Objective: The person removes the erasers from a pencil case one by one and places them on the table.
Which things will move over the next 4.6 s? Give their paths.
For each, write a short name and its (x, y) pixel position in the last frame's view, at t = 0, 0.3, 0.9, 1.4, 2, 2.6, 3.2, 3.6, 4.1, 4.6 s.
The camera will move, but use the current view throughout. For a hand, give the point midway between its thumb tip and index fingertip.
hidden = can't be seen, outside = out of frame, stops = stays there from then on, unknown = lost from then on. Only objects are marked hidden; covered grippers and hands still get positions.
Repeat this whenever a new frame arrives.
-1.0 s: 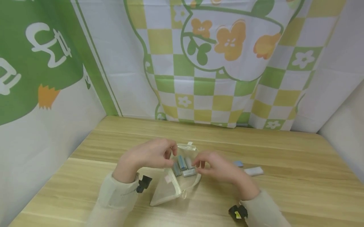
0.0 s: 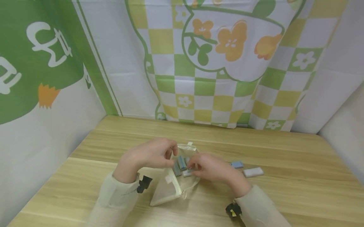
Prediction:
right hand: (185, 170) (184, 171) (184, 171) (183, 172) (184, 174) stops

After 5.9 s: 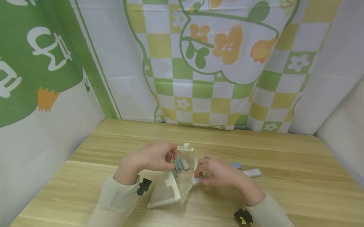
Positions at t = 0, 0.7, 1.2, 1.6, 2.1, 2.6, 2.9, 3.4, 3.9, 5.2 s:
small white eraser: (197, 180) (205, 181) (213, 179) (218, 178) (223, 177) (229, 177) (233, 177) (239, 177) (244, 177) (250, 182)
right hand: (192, 179) (200, 179) (206, 178) (211, 178) (216, 177) (223, 176) (227, 176) (232, 175) (236, 175) (243, 182)

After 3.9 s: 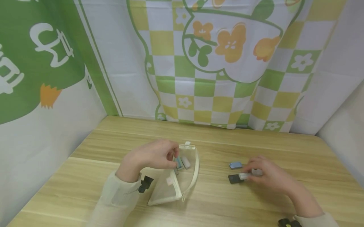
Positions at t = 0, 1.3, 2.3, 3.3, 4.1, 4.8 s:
small white eraser: (245, 176) (251, 181) (252, 184) (257, 182) stops
right hand: (238, 174) (244, 180) (244, 182) (217, 169) (194, 166) (184, 164)

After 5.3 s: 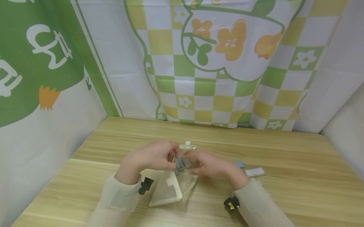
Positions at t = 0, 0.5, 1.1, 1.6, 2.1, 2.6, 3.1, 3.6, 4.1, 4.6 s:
pale grey eraser: (187, 163) (187, 164) (188, 170) (189, 172) (189, 173) (189, 172) (190, 172) (192, 174) (196, 175) (199, 175)
right hand: (181, 163) (180, 164) (184, 170) (183, 172) (183, 173) (183, 173) (183, 173) (186, 174) (189, 175) (192, 176)

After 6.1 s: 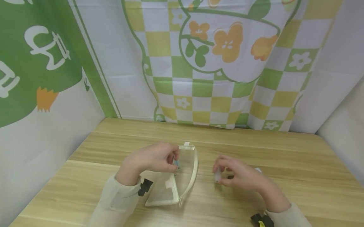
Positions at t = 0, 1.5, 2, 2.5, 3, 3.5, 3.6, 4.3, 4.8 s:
pale grey eraser: (218, 175) (232, 184) (234, 188) (235, 191) (236, 193) stops
right hand: (210, 176) (223, 184) (226, 190) (227, 192) (227, 194) (227, 196) (228, 196) (229, 197) (228, 192)

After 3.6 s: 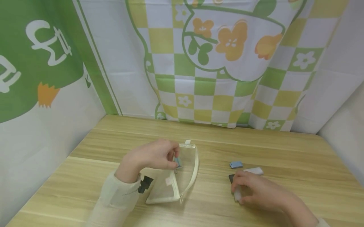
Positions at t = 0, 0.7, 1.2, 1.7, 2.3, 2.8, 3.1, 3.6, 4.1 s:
right hand: (229, 195) (230, 196) (230, 191) (223, 179) (207, 168) (193, 162) (187, 162) (180, 160) (176, 160)

